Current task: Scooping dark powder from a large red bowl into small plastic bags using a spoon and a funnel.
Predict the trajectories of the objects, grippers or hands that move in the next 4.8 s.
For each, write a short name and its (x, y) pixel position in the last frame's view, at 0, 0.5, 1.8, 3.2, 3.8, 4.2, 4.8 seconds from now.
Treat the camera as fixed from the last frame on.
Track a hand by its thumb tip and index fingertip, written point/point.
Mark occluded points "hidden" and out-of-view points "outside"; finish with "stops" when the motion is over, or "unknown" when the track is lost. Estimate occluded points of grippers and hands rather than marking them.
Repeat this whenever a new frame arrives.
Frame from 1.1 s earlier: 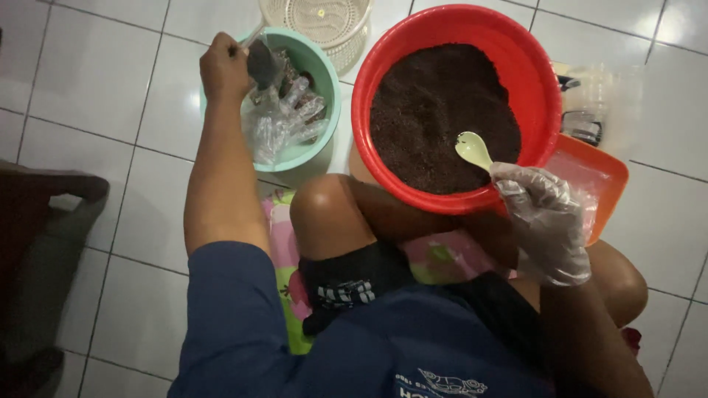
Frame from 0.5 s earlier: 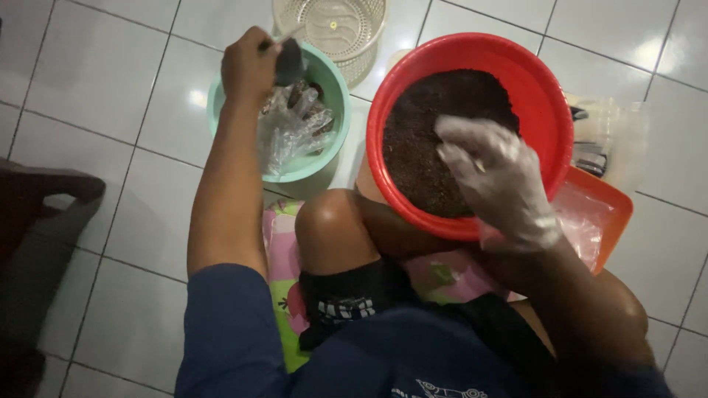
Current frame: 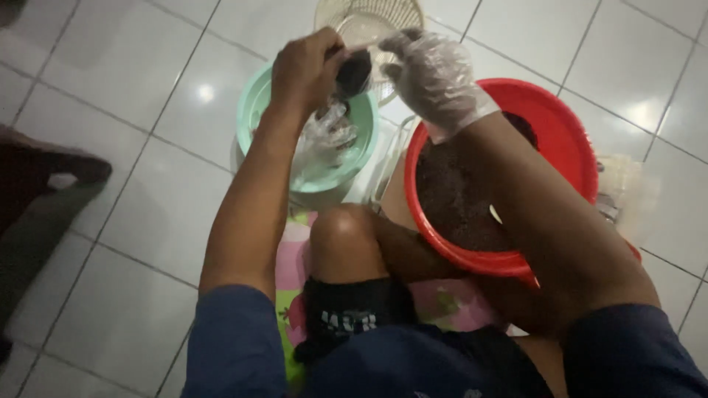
pale green plastic spoon: (496, 214) hidden hidden (503, 192) (508, 196) (504, 201) (509, 204)
small bag of dark powder: (354, 71) (274, 87) (261, 95) stops
crumpled clear plastic glove: (323, 138) (323, 138) (323, 138) (326, 123) (369, 42) (379, 39) (382, 42)
left hand: (346, 52)/(336, 52) (266, 73)/(255, 76) (248, 75)/(241, 68) (304, 142)/(299, 110) (341, 40)/(340, 27) (361, 41)/(356, 34) (291, 114)/(293, 109)
right hand: (383, 62)/(381, 38) (340, 92)/(333, 79) (445, 192)/(442, 182) (476, 206)/(473, 201) (483, 210)/(477, 204) (484, 208)/(483, 200) (479, 213)/(474, 208)

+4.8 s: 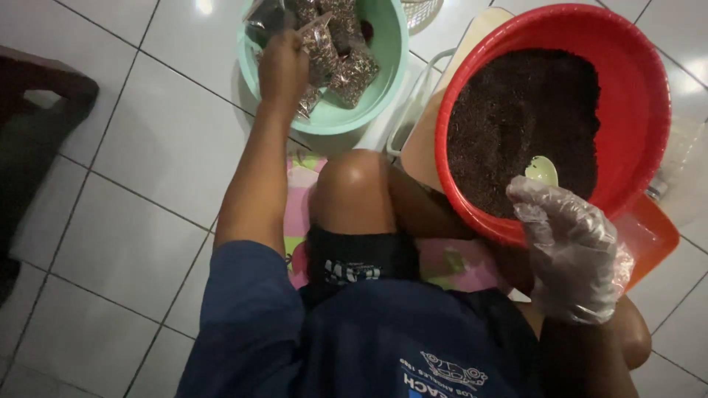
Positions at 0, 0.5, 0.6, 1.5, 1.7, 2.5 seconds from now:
left hand: (304, 45)/(307, 39) (310, 60)/(312, 10) (313, 61)/(309, 16) (329, 80)/(318, 68) (345, 127)/(330, 145) (402, 204)/(408, 197)
right hand: (521, 196)/(516, 190) (532, 212)/(527, 200) (535, 212)/(531, 199) (587, 214)/(587, 207) outside (612, 311)/(641, 285)

